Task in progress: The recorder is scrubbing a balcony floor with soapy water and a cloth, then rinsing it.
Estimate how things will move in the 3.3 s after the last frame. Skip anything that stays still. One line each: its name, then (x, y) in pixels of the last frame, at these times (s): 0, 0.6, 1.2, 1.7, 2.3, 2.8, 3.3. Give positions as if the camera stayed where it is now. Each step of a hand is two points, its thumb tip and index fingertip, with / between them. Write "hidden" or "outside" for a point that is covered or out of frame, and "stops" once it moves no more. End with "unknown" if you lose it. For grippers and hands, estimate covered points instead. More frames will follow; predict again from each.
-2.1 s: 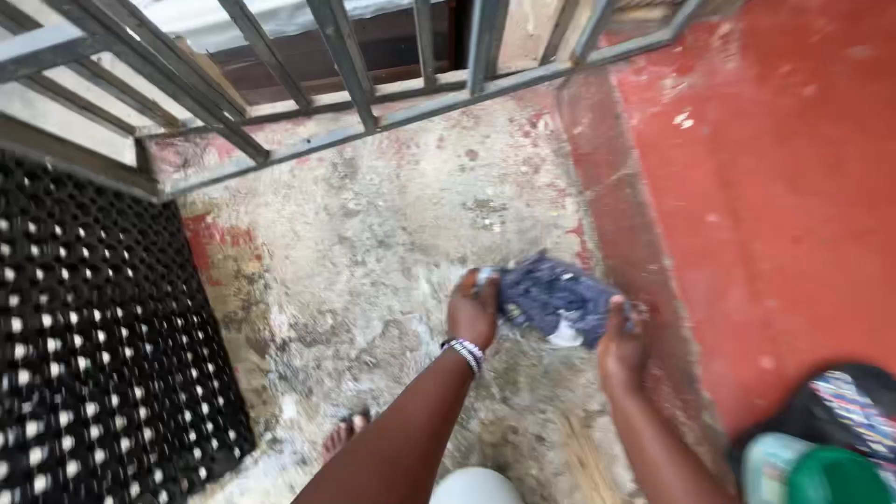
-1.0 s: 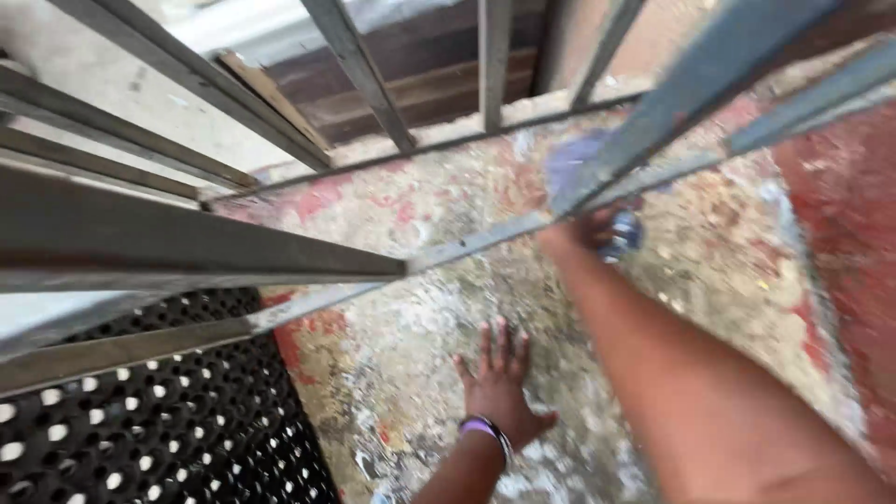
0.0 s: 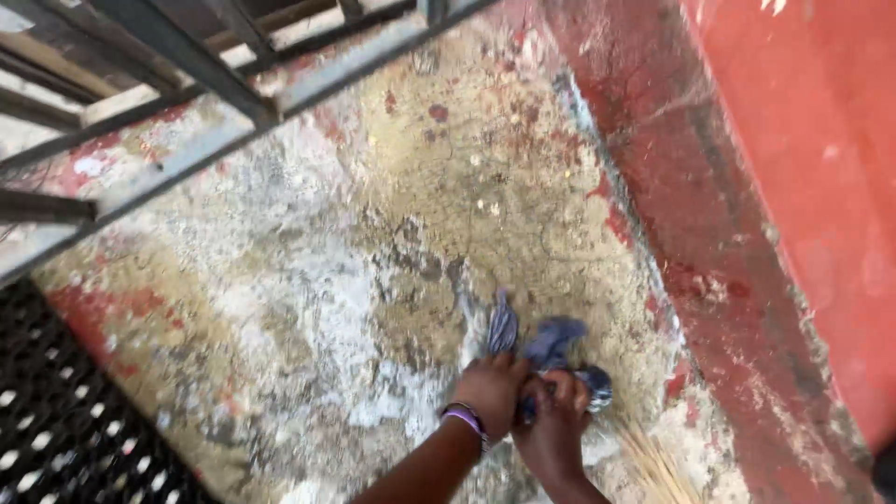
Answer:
blue-purple cloth: (549, 357) (561, 333) (549, 432) outside outside outside hidden
straw hand broom: (661, 470) (661, 470) (661, 470) outside outside outside outside
left hand: (516, 409)/(521, 370) (502, 339)/(511, 294) (481, 441)/(473, 373) (501, 479)/(469, 438) outside outside outside
right hand: (522, 412)/(534, 373) (523, 342)/(522, 297) (641, 499)/(668, 462) unknown

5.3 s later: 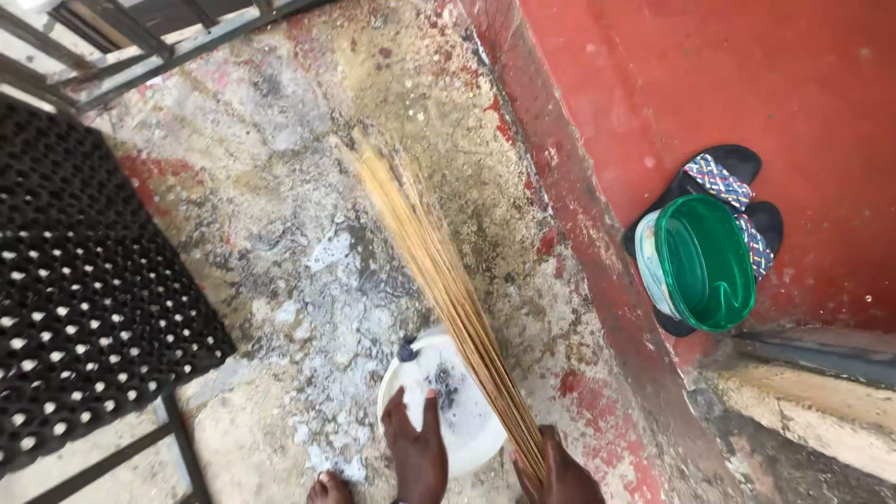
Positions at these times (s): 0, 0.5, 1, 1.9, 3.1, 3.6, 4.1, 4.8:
blue-purple cloth: (440, 384) (440, 384) (446, 401) (455, 424) outside outside outside outside
straw hand broom: hidden (486, 229) (607, 74) (646, 122) hidden hidden hidden hidden
white bucket: (447, 405) (447, 405) (447, 405) (456, 420) outside outside stops
left hand: (426, 399)/(397, 398) (505, 311)/(495, 301) (602, 114)/(569, 106) (416, 397)/(407, 382) outside outside outside outside

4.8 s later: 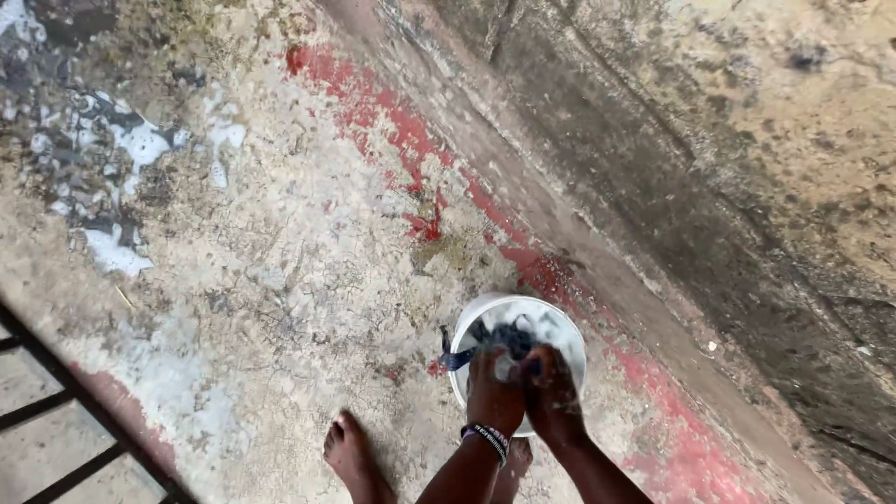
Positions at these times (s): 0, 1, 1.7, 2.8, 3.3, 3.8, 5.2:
blue-purple cloth: (507, 350) (566, 437) (546, 454) (577, 436) (567, 432) (575, 422) outside
left hand: (346, 410)/(347, 417) (424, 411)/(441, 415) (338, 425)/(355, 424) (591, 440)/(601, 436) (599, 454)/(597, 445) (428, 420)/(436, 425) outside
right hand: (534, 356)/(538, 357) (584, 351)/(565, 351) (528, 346)/(508, 364) outside/(566, 475) (548, 398)/(578, 364) (585, 332)/(520, 333) outside

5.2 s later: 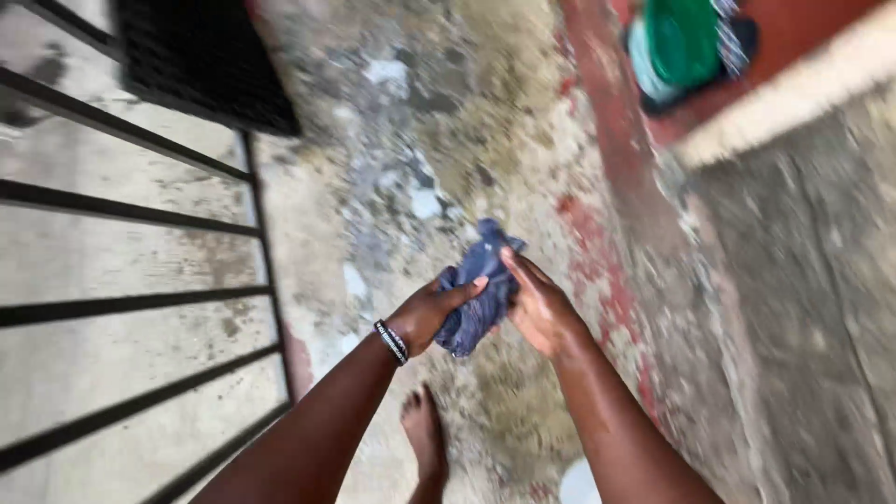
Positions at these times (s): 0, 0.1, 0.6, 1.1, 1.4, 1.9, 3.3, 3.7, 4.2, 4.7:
blue-purple cloth: (479, 288) (449, 241) (393, 74) outside outside outside outside outside outside outside
left hand: (479, 287)/(478, 277) (442, 242)/(453, 245) (357, 69)/(378, 92) outside outside outside outside outside outside outside
right hand: (507, 259)/(493, 256) (473, 222)/(467, 213) (400, 31)/(400, 44) outside outside outside outside outside outside outside

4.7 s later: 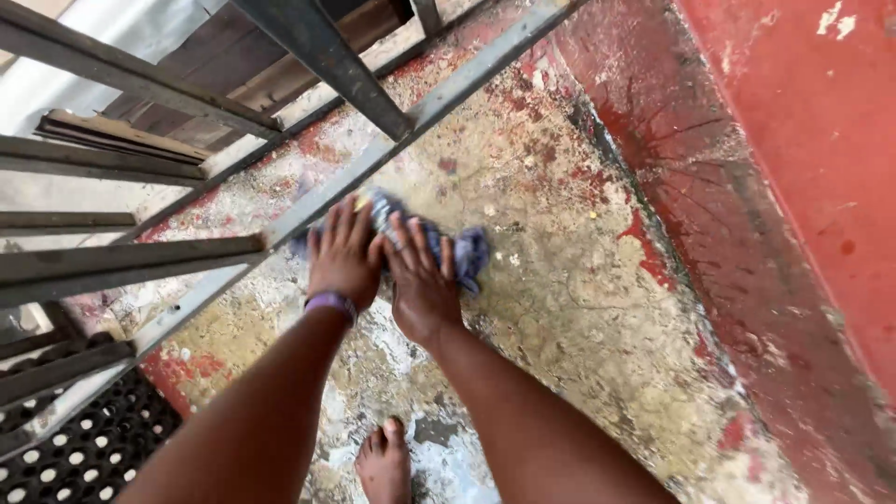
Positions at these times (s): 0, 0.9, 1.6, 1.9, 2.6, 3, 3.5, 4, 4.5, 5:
blue-purple cloth: (399, 241) (554, 266) outside outside (513, 408) (497, 369) (428, 303) (437, 454) outside outside
left hand: (384, 240)/(372, 207) (526, 318)/(504, 267) (438, 461)/(435, 458) outside (495, 434)/(501, 388) (464, 395)/(472, 365) (397, 361)/(415, 307) (445, 503)/(431, 473) outside outside
right hand: (408, 272)/(405, 228) (550, 307)/(551, 262) outside outside (529, 473)/(528, 433) (499, 413)/(505, 378) (422, 363)/(427, 323) (478, 503)/(460, 486) outside outside

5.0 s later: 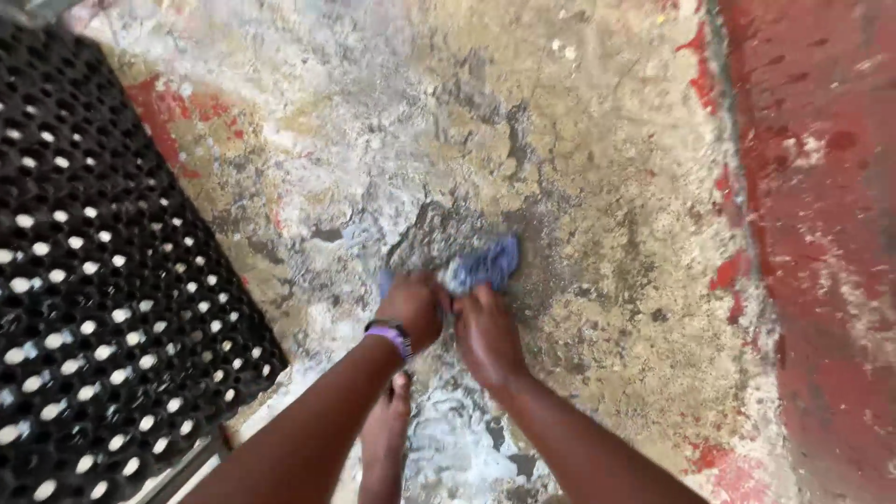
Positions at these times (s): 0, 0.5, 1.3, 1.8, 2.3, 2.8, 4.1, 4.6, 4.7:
blue-purple cloth: (462, 274) (455, 279) (496, 440) (443, 409) (497, 468) outside outside outside outside
left hand: (437, 300)/(443, 294) (458, 314)/(456, 284) (450, 443)/(474, 418) (446, 456)/(447, 413) outside/(462, 453) outside outside outside outside
right hand: (470, 311)/(462, 297) (478, 319)/(475, 280) (529, 436)/(514, 418) (490, 458)/(483, 421) outside/(491, 468) outside outside outside outside

